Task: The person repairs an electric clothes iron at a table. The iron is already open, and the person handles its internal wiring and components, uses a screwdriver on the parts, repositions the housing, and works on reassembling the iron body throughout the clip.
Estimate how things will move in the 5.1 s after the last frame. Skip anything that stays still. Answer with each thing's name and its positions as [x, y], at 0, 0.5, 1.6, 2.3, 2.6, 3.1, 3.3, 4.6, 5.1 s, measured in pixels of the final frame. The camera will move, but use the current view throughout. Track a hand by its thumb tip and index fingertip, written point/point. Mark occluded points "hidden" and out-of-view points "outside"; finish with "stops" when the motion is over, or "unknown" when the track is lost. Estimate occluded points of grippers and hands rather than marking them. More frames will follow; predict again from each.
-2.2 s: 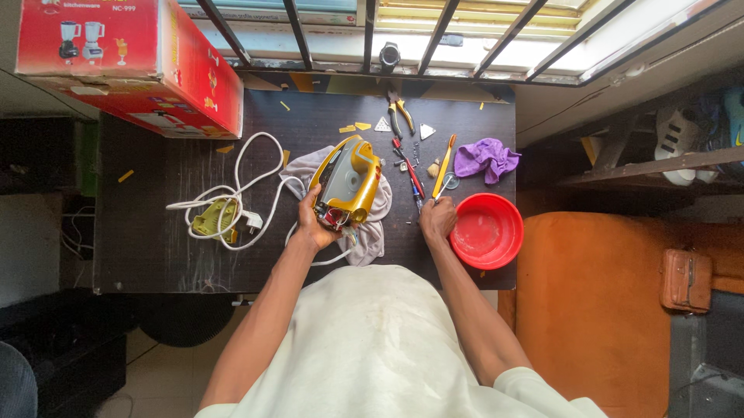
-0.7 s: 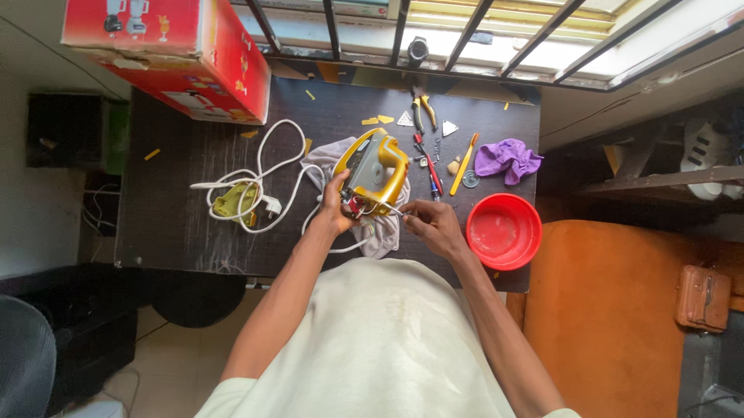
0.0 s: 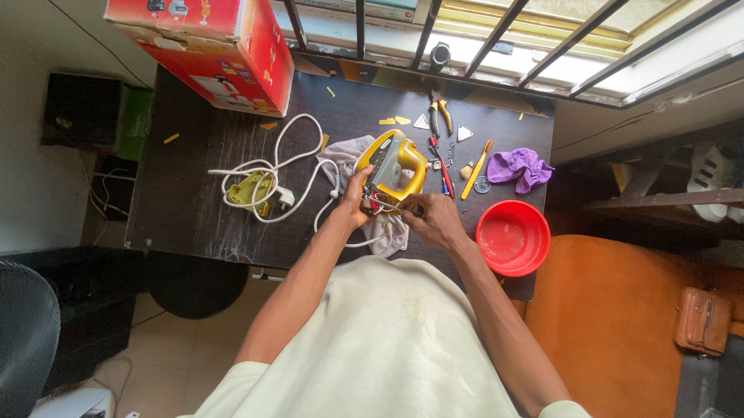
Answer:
black-handled screwdriver: [408, 210] [409, 211] [405, 206] [402, 204] [404, 207] [405, 203] [403, 203] [403, 192] [403, 190]
right hand: [405, 216]/[402, 205] [406, 215]/[402, 206] [395, 207]/[400, 198] [397, 209]/[404, 198] [393, 205]/[404, 190] [402, 200]/[401, 194] [396, 202]/[401, 186] [398, 195]/[402, 180] [400, 194]/[402, 179]

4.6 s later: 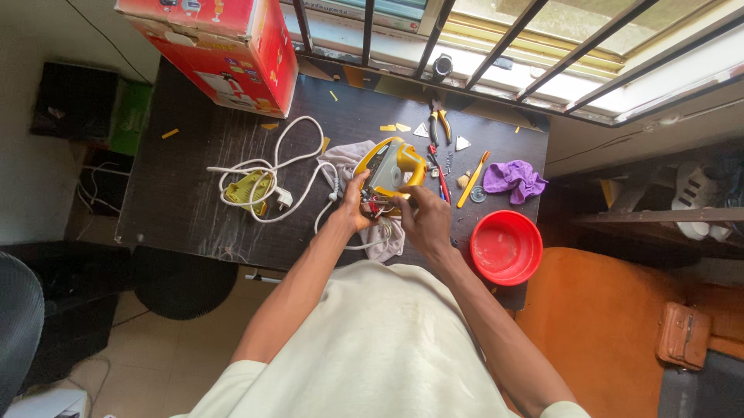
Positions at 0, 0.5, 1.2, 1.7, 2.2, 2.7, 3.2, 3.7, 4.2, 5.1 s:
yellow and grey clothes iron: [388, 178] [388, 177] [389, 178] [389, 178] [390, 177] [385, 180] [377, 183] [375, 184] [376, 184] [366, 183]
black-handled screwdriver: [401, 197] [401, 196] [405, 206] [403, 209] [403, 212] [443, 223] [458, 211] [457, 215] [458, 213] [449, 224]
left hand: [368, 163]/[397, 175] [369, 163]/[396, 175] [369, 163]/[396, 175] [369, 162]/[398, 177] [369, 163]/[399, 177] [363, 167]/[389, 176] [354, 172]/[377, 181] [350, 176]/[368, 185] [351, 174]/[370, 183] [340, 178]/[362, 188]
right hand: [396, 201]/[401, 186] [398, 199]/[400, 185] [404, 208]/[400, 193] [396, 210]/[394, 200] [399, 217]/[396, 204] [443, 205]/[443, 197] [459, 199]/[468, 201] [456, 206]/[449, 208] [457, 205]/[450, 207] [459, 204]/[462, 197]

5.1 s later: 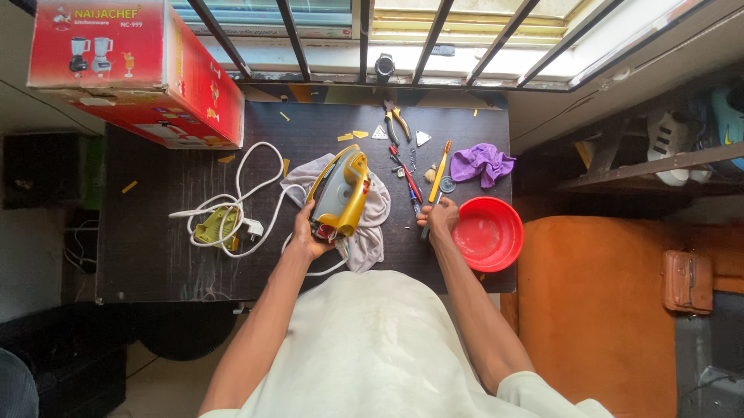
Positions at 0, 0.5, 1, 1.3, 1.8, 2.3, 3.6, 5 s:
black-handled screwdriver: [430, 217] [434, 212] [409, 224] [378, 233] [396, 230] [381, 223] [370, 204] [361, 204]
left hand: [312, 194]/[337, 198] [306, 207]/[330, 208] [306, 190]/[325, 208] [311, 190]/[339, 206] [332, 187]/[342, 191] stops
right hand: [435, 196]/[437, 189] [432, 200]/[438, 182] [398, 215]/[396, 201] [373, 241]/[364, 225] [402, 233]/[394, 229] [384, 227]/[378, 217] [354, 204]/[370, 198] [355, 212]/[364, 200]

